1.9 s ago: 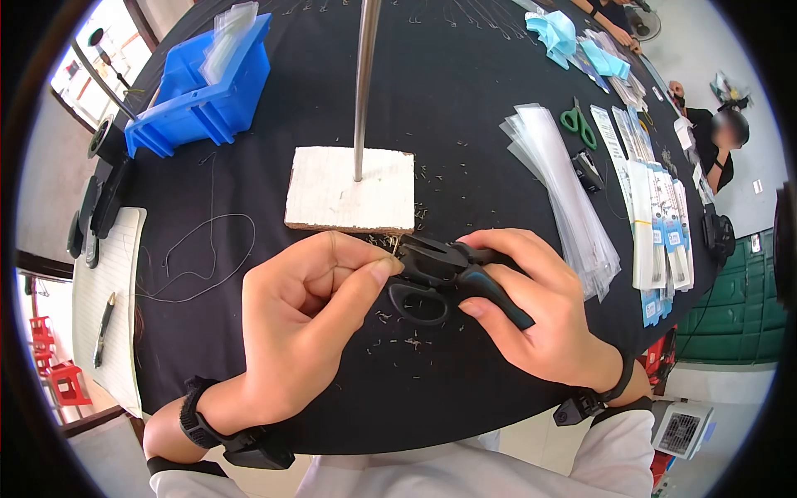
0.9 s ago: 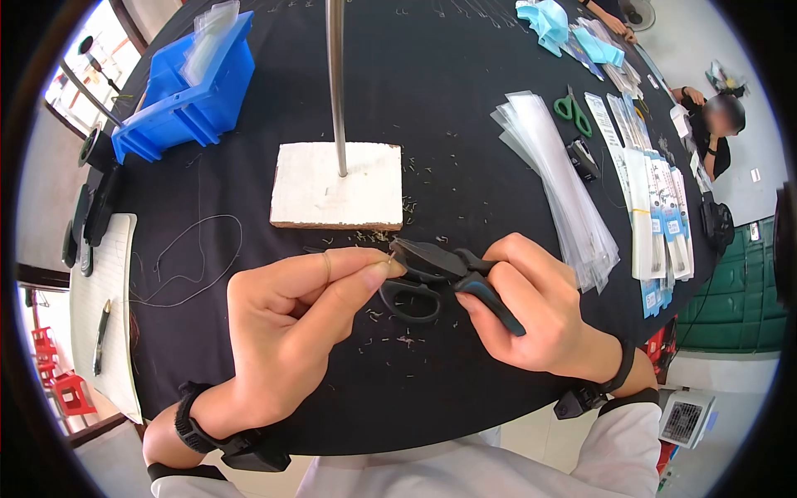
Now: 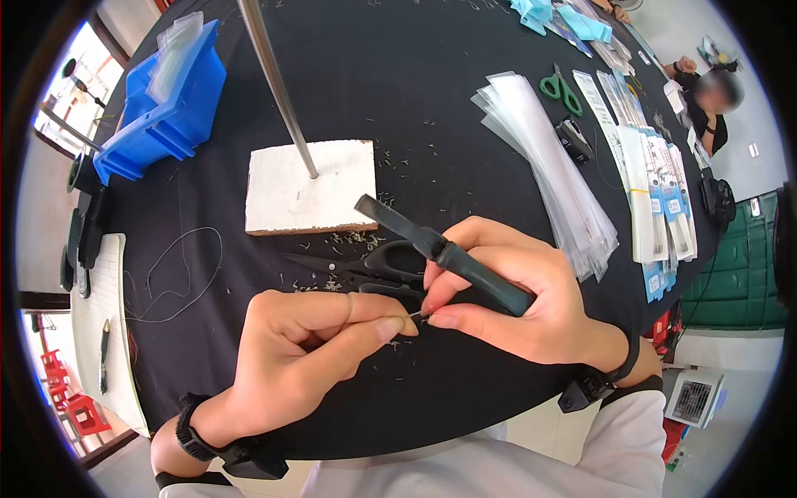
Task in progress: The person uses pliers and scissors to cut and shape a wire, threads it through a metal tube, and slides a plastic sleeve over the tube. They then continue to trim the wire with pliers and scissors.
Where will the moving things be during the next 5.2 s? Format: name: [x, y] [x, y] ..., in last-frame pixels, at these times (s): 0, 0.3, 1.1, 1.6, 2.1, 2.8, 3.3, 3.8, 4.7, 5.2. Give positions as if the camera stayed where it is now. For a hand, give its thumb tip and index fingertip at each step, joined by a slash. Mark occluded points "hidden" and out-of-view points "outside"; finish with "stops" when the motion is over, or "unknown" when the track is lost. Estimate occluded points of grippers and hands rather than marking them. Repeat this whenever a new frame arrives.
black pliers with blue-trimmed handles: [442, 251] [437, 262] [442, 263] [420, 304] [420, 301] [383, 256] [402, 207] [395, 213] [395, 245] [405, 203]
small metal hook with thin line: [417, 316] [421, 319] [394, 285] [340, 255] [340, 255] [306, 228] [300, 189] [306, 203] [317, 225] [344, 239]
left hand: [384, 326]/[406, 325] [388, 328]/[404, 323] [357, 303]/[365, 286] [305, 299]/[307, 269] [319, 296]/[316, 267] [291, 250]/[289, 245] [274, 215]/[301, 211] unknown
right hand: [442, 318]/[439, 304] [444, 320]/[445, 308] [458, 291]/[442, 276] [432, 355]/[404, 332] [435, 347]/[424, 346] [394, 296]/[397, 302] [412, 250]/[416, 217] [418, 249]/[427, 213] [417, 269]/[423, 248] [418, 244]/[409, 218]

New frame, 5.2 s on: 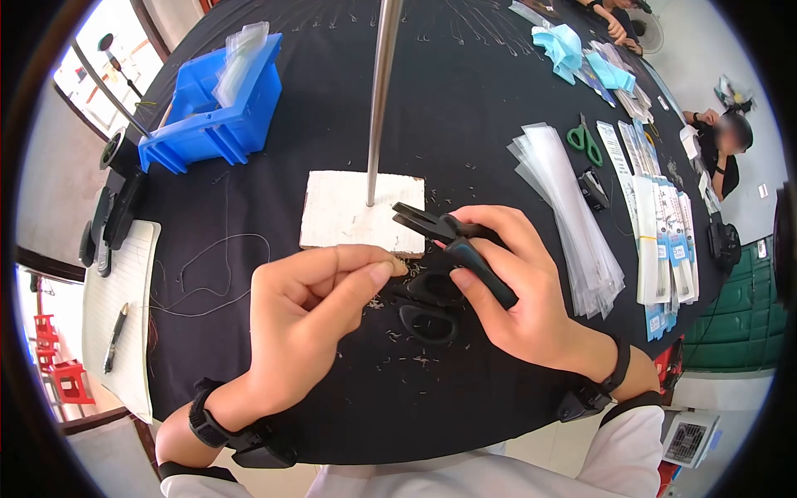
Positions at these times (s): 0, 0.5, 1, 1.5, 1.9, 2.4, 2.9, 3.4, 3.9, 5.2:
black pliers with blue-trimmed handles: [455, 239] [452, 244] [451, 260] [469, 251] [451, 264] [448, 243] [442, 250] [451, 270] [454, 265] [438, 252]
small metal hook with thin line: [406, 265] [385, 239] [383, 241] [431, 284] [431, 297] [373, 233] [372, 241] [396, 258] [399, 262] [434, 302]
left hand: [375, 269]/[393, 270] [368, 257]/[388, 264] [367, 259]/[386, 259] [409, 303]/[421, 298] [413, 303]/[423, 296] [353, 251]/[375, 251] [354, 249]/[379, 257] [374, 268]/[397, 268] [376, 275]/[391, 271] [412, 305]/[422, 302]
right hand: [461, 275]/[457, 252] [462, 279]/[461, 257] [459, 286]/[463, 265] [447, 294]/[459, 273] [443, 300]/[455, 280] [459, 278]/[463, 247] [461, 283]/[461, 246] [447, 298]/[477, 282] [453, 288]/[482, 283] [446, 301]/[451, 293]

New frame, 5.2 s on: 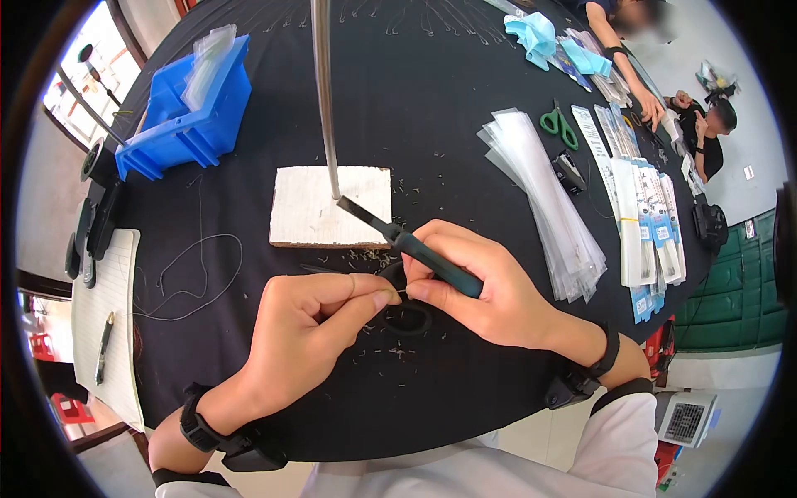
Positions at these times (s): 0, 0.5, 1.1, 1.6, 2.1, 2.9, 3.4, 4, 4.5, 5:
black pliers with blue-trimmed handles: [403, 240] [408, 231] [417, 241] [408, 264] [413, 260] [411, 271] [413, 273] [413, 271] [418, 266] [412, 259]
small metal hook with thin line: [402, 291] [402, 285] [402, 283] [399, 288] [398, 290] [344, 228] [355, 247] [359, 250] [359, 249] [357, 242]
left hand: [379, 295]/[390, 292] [371, 293]/[383, 291] [379, 290]/[390, 285] [381, 295]/[391, 288] [378, 293]/[390, 290] [316, 245]/[329, 236] [333, 260]/[343, 251] [340, 263]/[349, 254] stops
right hand: [414, 290]/[419, 282] [416, 283]/[425, 274] [419, 281]/[418, 269] [414, 289]/[415, 274] [416, 289]/[412, 276] [425, 308]/[400, 298] [421, 307]/[410, 322] [417, 307]/[428, 318] [430, 298]/[432, 311] [422, 294]/[421, 306]

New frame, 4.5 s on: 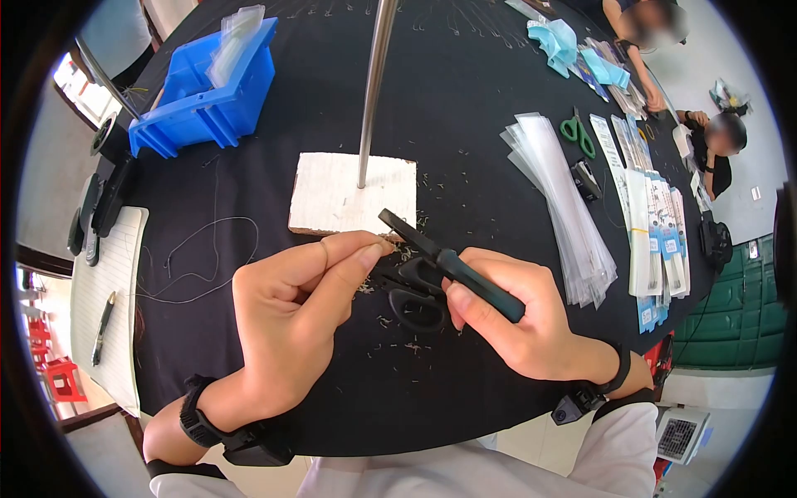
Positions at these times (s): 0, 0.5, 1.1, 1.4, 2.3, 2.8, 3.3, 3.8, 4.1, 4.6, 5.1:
black pliers with blue-trimmed handles: [446, 260] [440, 253] [447, 255] [452, 253] [456, 244] [457, 218] stops
black scissors: [391, 279] [391, 279] [391, 279] [391, 279] [391, 279] [391, 279] [391, 279] [391, 279] [391, 279] [391, 279] [437, 303]
small metal hook with thin line: [389, 239] [386, 231] [389, 240] [388, 241] [369, 214] [425, 295] [432, 298] [428, 307] [429, 308] [419, 295] [392, 253]
left hand: [359, 253]/[376, 243] [362, 253]/[378, 244] [362, 254]/[377, 243] [362, 256]/[376, 244] [348, 230]/[363, 229] [402, 289]/[411, 305] [413, 301]/[418, 288] [413, 309]/[418, 300] [411, 310]/[416, 301] [398, 291]/[404, 290] [364, 251]/[372, 248]
right hand: [456, 293]/[455, 306] [448, 288]/[444, 301] [450, 291]/[455, 313] [455, 287]/[463, 312] [474, 275]/[478, 288] [447, 304]/[442, 272] [448, 316]/[448, 311] [444, 313]/[442, 314] [445, 310]/[439, 307] [458, 275]/[463, 264] [452, 330]/[465, 310]

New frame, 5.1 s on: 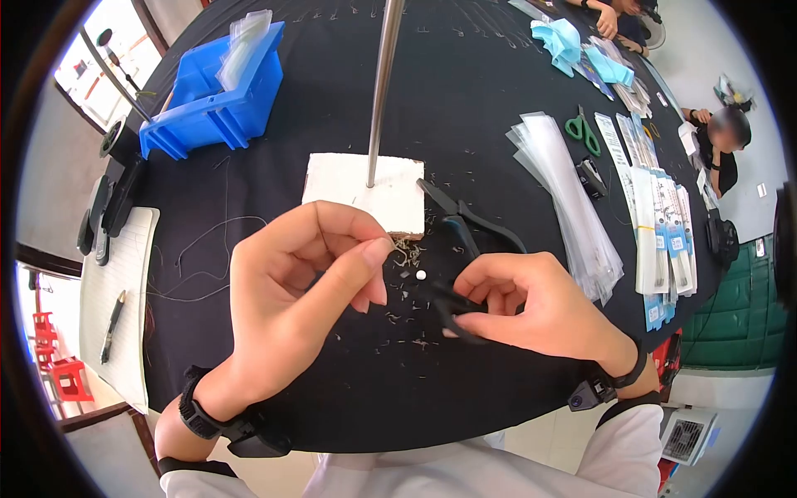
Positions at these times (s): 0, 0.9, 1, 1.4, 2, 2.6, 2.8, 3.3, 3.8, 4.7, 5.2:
black scissors: [445, 299] [441, 293] [440, 292] [438, 290] [447, 277] [438, 297] [436, 294] [456, 279] [430, 296] stops
small metal hook with thin line: [401, 248] [394, 251] [394, 251] [393, 249] [393, 249] [393, 249] [392, 249] [393, 251] [410, 272] [403, 360] [417, 331]
left hand: [374, 246]/[381, 243] [361, 227]/[371, 231] stops
right hand: [460, 325]/[472, 306] [457, 343]/[455, 323] [454, 340]/[455, 324] [454, 338]/[458, 325] [461, 334]/[466, 325] [456, 347]/[458, 328] [457, 341]/[456, 327] [461, 337]/[461, 319] [455, 307]/[470, 269] [430, 355]/[446, 348] [415, 321]/[400, 316]

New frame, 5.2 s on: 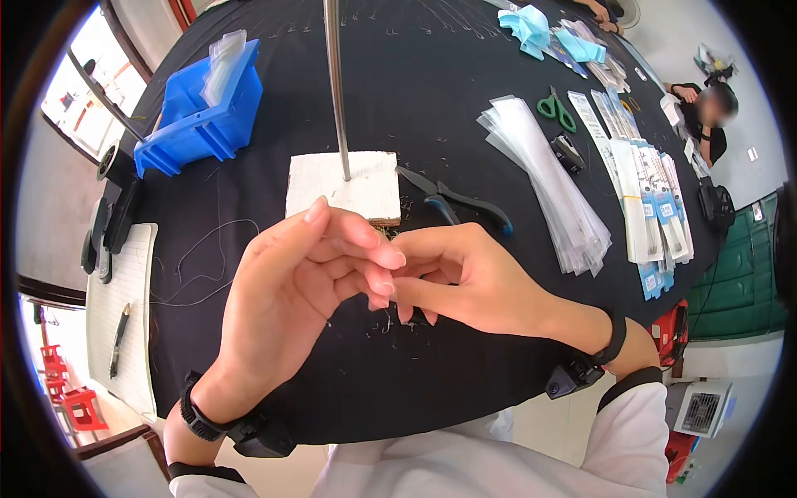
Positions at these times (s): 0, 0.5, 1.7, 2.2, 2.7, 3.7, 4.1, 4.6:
small metal hook with thin line: [389, 299] [415, 245] [431, 256] [399, 309] [452, 272] [413, 293] [414, 307] [413, 306]
left hand: [294, 196]/[366, 243] [341, 206]/[381, 236] [292, 137]/[407, 147] [280, 131]/[397, 113] [413, 270]/[443, 309] [349, 225]/[437, 240] [348, 222]/[429, 229] [327, 211]/[404, 211]
right hand: [390, 293]/[376, 290] [438, 261]/[439, 263] [456, 278]/[454, 270] [434, 324]/[435, 320] [507, 266]/[493, 268] [440, 296]/[436, 288] [444, 309]/[443, 300] [443, 310]/[444, 303]

